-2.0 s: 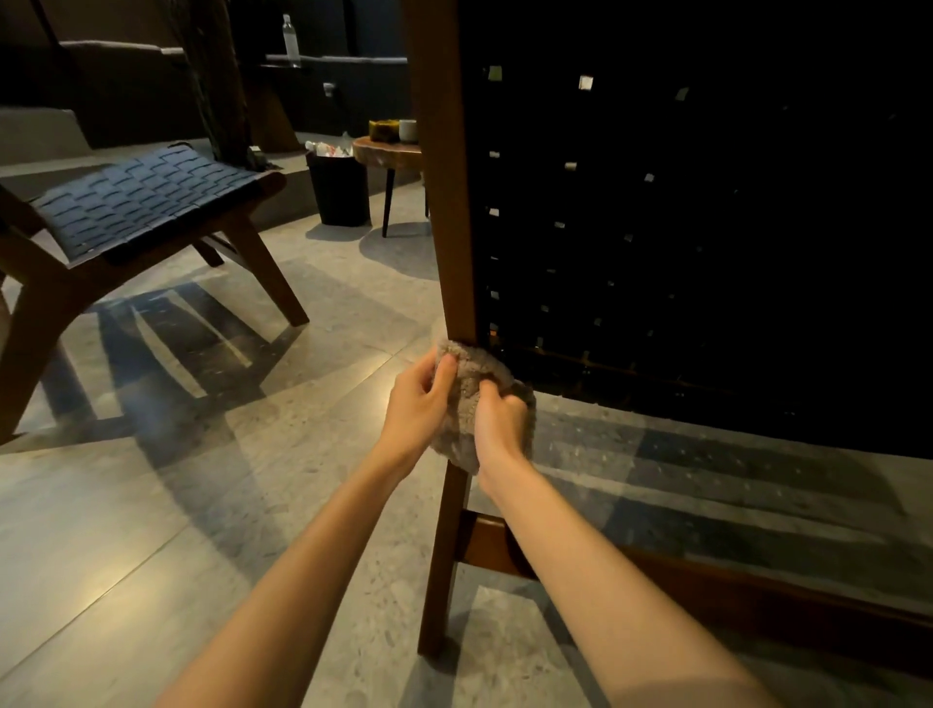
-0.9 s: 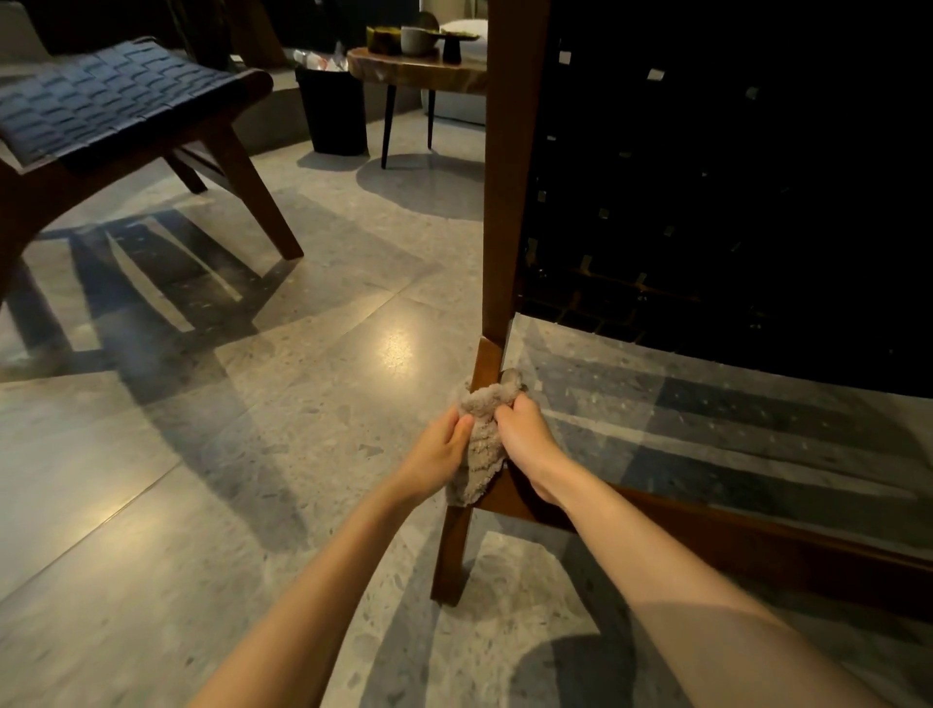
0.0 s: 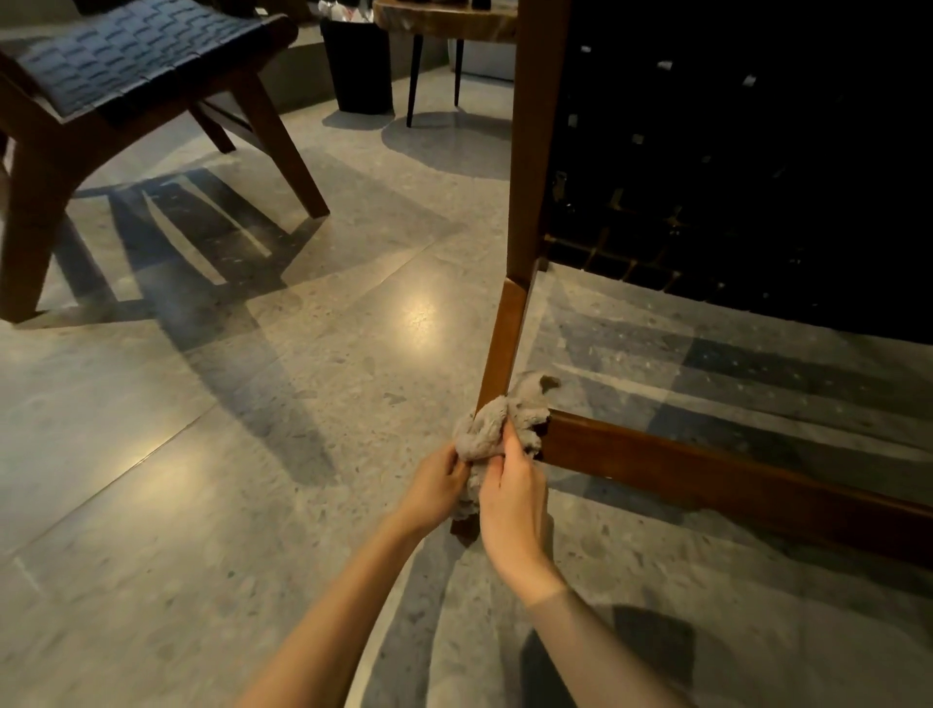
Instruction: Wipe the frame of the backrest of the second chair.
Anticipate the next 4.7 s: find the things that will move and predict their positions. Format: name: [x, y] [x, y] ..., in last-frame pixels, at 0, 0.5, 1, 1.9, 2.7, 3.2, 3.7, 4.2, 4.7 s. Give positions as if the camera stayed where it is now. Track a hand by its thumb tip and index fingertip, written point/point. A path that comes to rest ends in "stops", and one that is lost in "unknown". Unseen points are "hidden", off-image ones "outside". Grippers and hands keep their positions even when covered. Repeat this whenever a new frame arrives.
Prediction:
gray fluffy cleaning cloth: [493, 435] [517, 491] [509, 438] [886, 520] outside outside outside outside [868, 349]
left hand: [472, 450]/[490, 453] [490, 498]/[462, 473] [521, 444]/[489, 458] [913, 550]/[882, 546] outside outside outside outside/[915, 358] [850, 334]/[815, 329]
right hand: [496, 448]/[508, 404] [534, 493]/[558, 441] [522, 415]/[522, 402] [906, 507]/[869, 472] outside outside outside outside [913, 348]/[932, 333]

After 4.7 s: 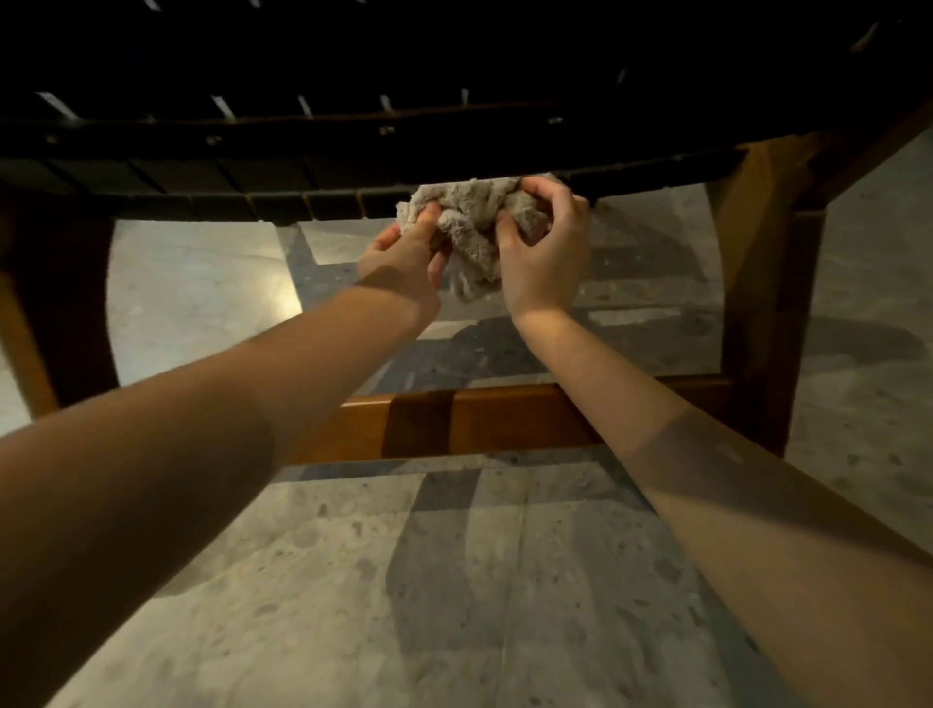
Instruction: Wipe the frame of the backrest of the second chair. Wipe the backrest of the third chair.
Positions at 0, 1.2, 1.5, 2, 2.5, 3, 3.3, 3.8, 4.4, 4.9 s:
gray fluffy cleaning cloth: [474, 226] [125, 280] [143, 352] outside hidden hidden hidden hidden hidden hidden
left hand: [441, 214]/[428, 217] [62, 249]/[91, 261] [66, 313]/[89, 318] outside unknown
right hand: [506, 211]/[526, 189] [170, 280]/[164, 233] [157, 340]/[156, 308] outside unknown

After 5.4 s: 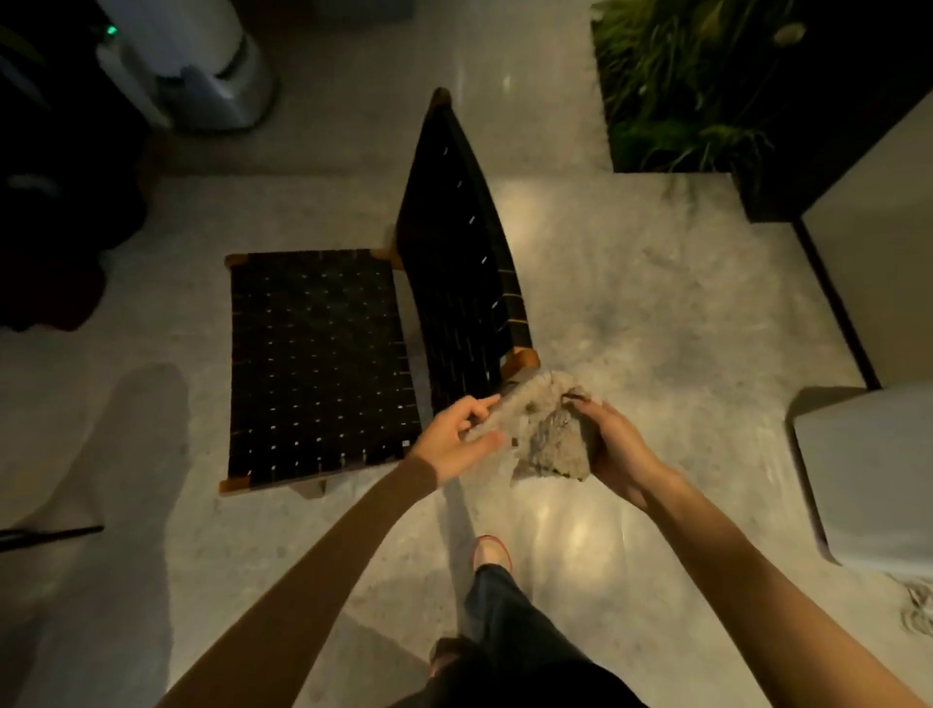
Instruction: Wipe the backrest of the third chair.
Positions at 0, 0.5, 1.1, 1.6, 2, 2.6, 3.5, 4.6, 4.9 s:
gray fluffy cleaning cloth: [547, 426] [566, 409] [504, 370] [511, 368] [510, 380] [445, 438] [477, 412] [439, 447] [405, 468]
left hand: [499, 436]/[489, 430] [509, 423]/[538, 414] [467, 363]/[493, 341] [479, 377]/[496, 349] [477, 392]/[481, 368] [444, 417]/[450, 401] [450, 410]/[460, 394] [402, 451]/[413, 430] [400, 454]/[412, 440]
right hand: [569, 403]/[554, 400] [570, 394]/[587, 403] [504, 340]/[506, 346] [509, 361]/[537, 346] [504, 375]/[535, 371] [446, 433]/[468, 430] [472, 406]/[499, 404] [422, 455]/[425, 437] [404, 462]/[412, 451]

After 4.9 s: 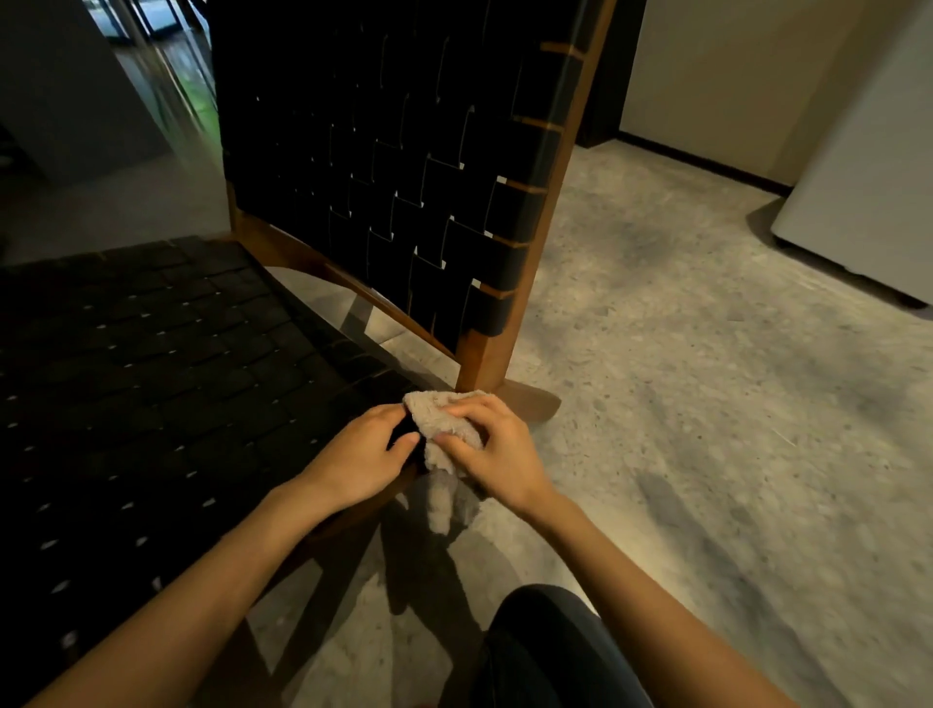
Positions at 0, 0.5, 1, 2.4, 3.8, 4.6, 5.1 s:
gray fluffy cleaning cloth: [446, 445] [509, 442] [502, 294] [490, 335] [511, 404] [538, 403] [499, 410]
left hand: [419, 429]/[423, 399] [502, 397]/[500, 378] [490, 215]/[493, 208] [485, 321]/[477, 312] [508, 420]/[493, 422] [532, 425]/[524, 424] [488, 434]/[469, 431]
right hand: [437, 431]/[440, 405] [554, 394]/[546, 385] [566, 241]/[559, 225] [505, 312]/[518, 275] [526, 395]/[514, 370] [548, 398]/[533, 380] [512, 400]/[507, 374]

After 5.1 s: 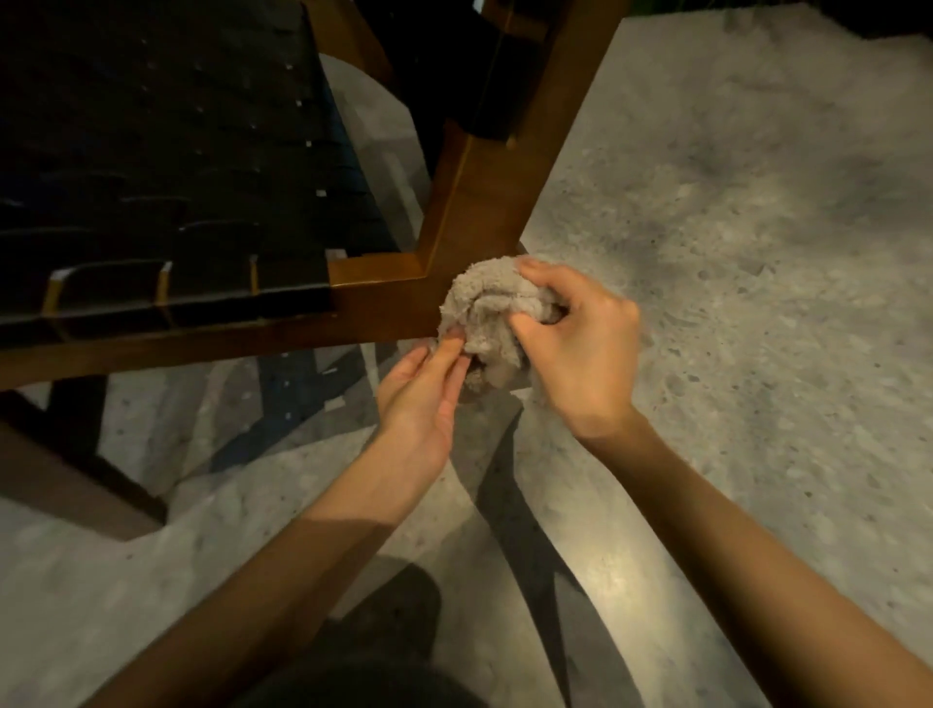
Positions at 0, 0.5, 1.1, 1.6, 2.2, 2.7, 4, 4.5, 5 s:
gray fluffy cleaning cloth: [491, 314] [352, 309] [76, 343] outside outside outside [79, 498] outside [94, 511]
left hand: [462, 341]/[447, 330] [316, 351]/[296, 349] outside/[0, 401] outside outside outside [32, 519]/[20, 492] outside [58, 521]/[48, 494]
right hand: [510, 303]/[520, 259] [379, 298]/[365, 264] [11, 340]/outside outside outside [21, 441]/[57, 396] [113, 500]/[124, 478] [18, 447]/[41, 409] [112, 511]/[123, 493]

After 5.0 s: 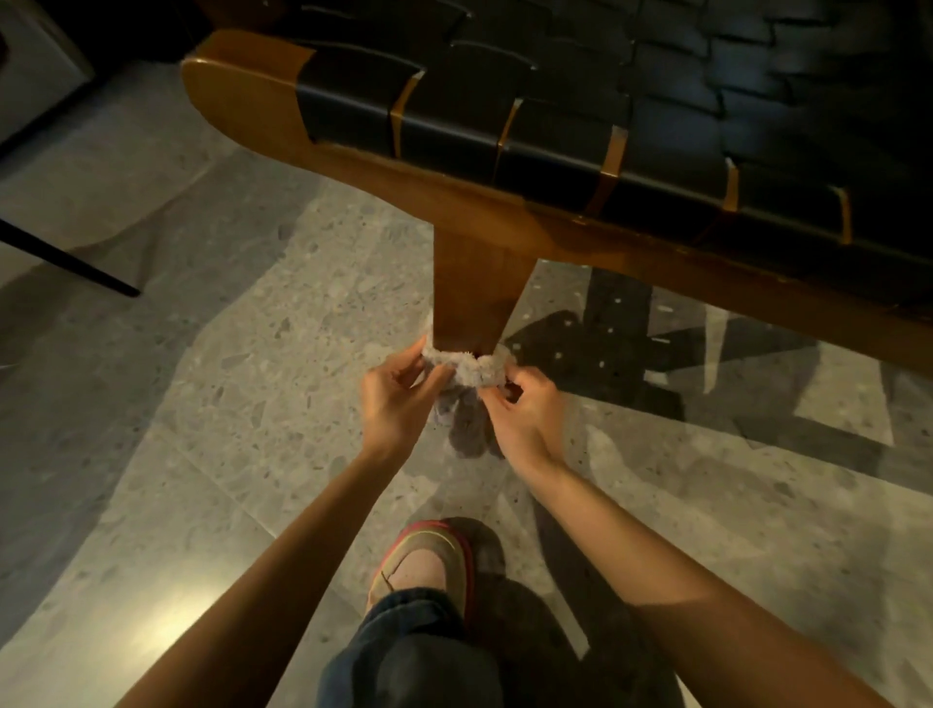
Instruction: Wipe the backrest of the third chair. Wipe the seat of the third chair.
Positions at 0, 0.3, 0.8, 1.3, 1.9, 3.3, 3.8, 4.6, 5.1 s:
gray fluffy cleaning cloth: [466, 371] [461, 394] [472, 348] [494, 318] outside [857, 42] outside [873, 22] [922, 100]
left hand: [447, 366]/[445, 339] [445, 392]/[448, 379] [454, 345]/[436, 308] [478, 290]/[456, 245] outside outside outside outside [841, 58]/[835, 12]
right hand: [478, 379]/[485, 366] [470, 398]/[474, 387] [485, 357]/[494, 331] [518, 348]/[539, 292] outside [883, 9]/outside outside [893, 24]/[919, 21] outside

